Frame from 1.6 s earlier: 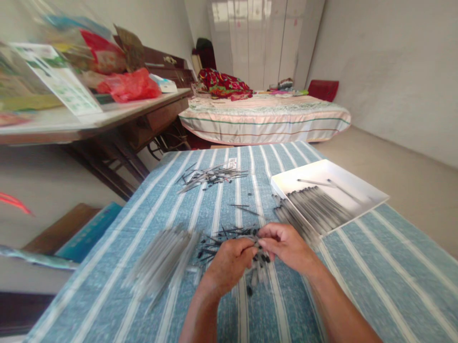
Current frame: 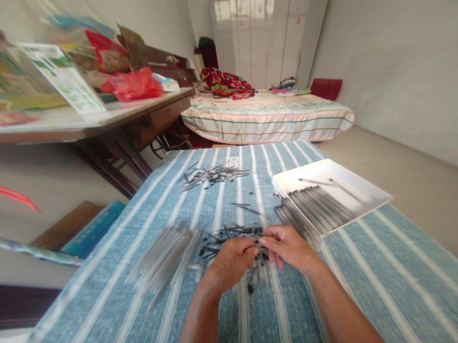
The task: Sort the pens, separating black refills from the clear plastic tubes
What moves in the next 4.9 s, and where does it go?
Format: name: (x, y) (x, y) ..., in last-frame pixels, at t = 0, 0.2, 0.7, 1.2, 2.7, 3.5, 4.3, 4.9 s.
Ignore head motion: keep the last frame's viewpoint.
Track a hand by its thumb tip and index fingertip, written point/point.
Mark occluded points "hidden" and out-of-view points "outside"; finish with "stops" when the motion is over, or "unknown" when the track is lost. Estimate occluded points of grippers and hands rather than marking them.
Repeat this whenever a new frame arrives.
clear plastic pen barrel: (255, 245) (254, 245) (248, 248) (171, 240) hidden hidden hidden hidden
clear plastic pen barrel: hidden hidden hidden hidden (289, 230) (236, 249) (141, 243) (246, 238)
black pen refill: hidden hidden (260, 242) (263, 232) hidden hidden hidden hidden
left hand: (256, 250)/(254, 267) (256, 250)/(253, 267) (252, 254)/(254, 263) (179, 239)/(178, 236) (246, 235)/(248, 243) (222, 220)/(225, 220) (135, 223)/(138, 226) (252, 240)/(251, 255)
right hand: (260, 242)/(266, 247) (259, 242)/(266, 248) (263, 239)/(269, 248) (274, 227)/(280, 236) (286, 234)/(289, 239) (241, 261)/(246, 277) (234, 295)/(239, 298) (251, 230)/(262, 247)

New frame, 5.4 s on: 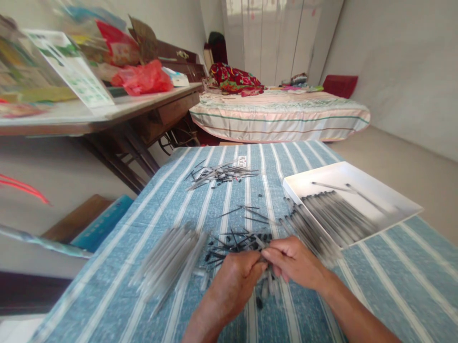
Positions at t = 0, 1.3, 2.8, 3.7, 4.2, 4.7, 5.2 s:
clear plastic pen barrel: (260, 257) (259, 256) (262, 266) (179, 239) hidden hidden hidden
clear plastic pen barrel: hidden hidden hidden (297, 232) (266, 246) (227, 249) (167, 237)
left hand: (264, 263)/(268, 280) (261, 264)/(261, 281) (265, 271)/(263, 291) (182, 242)/(181, 234) (254, 239)/(258, 238) (217, 223)/(224, 229) (167, 216)/(168, 223)
right hand: (264, 255)/(274, 272) (264, 261)/(266, 259) (270, 264)/(272, 269) (291, 236)/(295, 240) (273, 253)/(278, 261) (234, 270)/(240, 289) (234, 306)/(226, 308)

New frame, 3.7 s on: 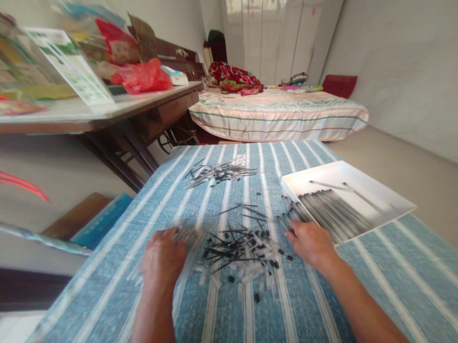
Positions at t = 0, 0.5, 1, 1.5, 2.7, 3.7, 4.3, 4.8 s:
clear plastic pen barrel: (293, 230) (263, 242) (225, 245) (166, 234) (252, 260) (251, 261) (252, 262) (247, 260)
left hand: (180, 239)/(179, 232) (250, 236)/(254, 234) (214, 221)/(222, 226) (165, 213)/(166, 220) (257, 266)/(251, 288) (256, 268)/(250, 290) (258, 268)/(256, 289) (253, 266)/(245, 287)
right hand: (287, 233)/(291, 237) (269, 249)/(274, 257) (231, 265)/(237, 284) (231, 299)/(222, 301) (256, 254)/(266, 267) (257, 254)/(264, 265) (257, 256)/(264, 264) (266, 247)/(265, 248)

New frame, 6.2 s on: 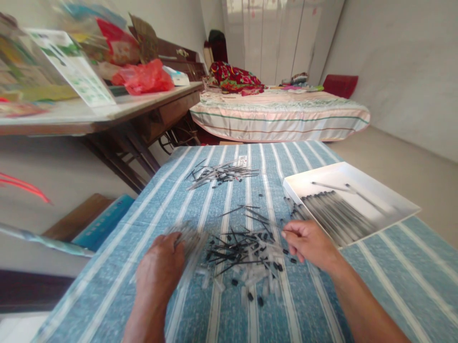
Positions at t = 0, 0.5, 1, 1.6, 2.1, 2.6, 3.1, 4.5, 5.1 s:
clear plastic pen barrel: hidden (297, 235) (254, 259) (170, 235) (247, 242) (255, 253) stops
left hand: (181, 242)/(182, 237) (194, 234)/(189, 232) (249, 241)/(258, 246) (166, 215)/(171, 223) (249, 243)/(243, 265) (257, 260)/(260, 271) (254, 262)/(253, 270) (258, 264)/(256, 276) (255, 262)/(253, 275)
right hand: (284, 231)/(290, 244) (290, 239)/(294, 244) (258, 269)/(265, 280) (220, 320)/(222, 316) (258, 239)/(266, 253) (260, 247)/(268, 263) (260, 254)/(262, 260) (261, 254)/(271, 264) (266, 250)/(264, 247)

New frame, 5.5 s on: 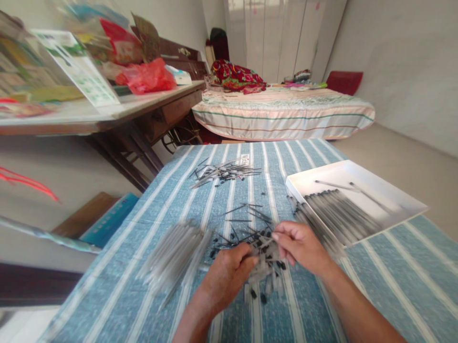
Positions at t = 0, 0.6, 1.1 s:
clear plastic pen barrel: (250, 255) (186, 237) hidden
left hand: (255, 258)/(253, 272) (189, 239)/(188, 232) (227, 245)/(226, 240)
right hand: (271, 239)/(276, 249) (281, 226)/(286, 237) (269, 245)/(273, 249)

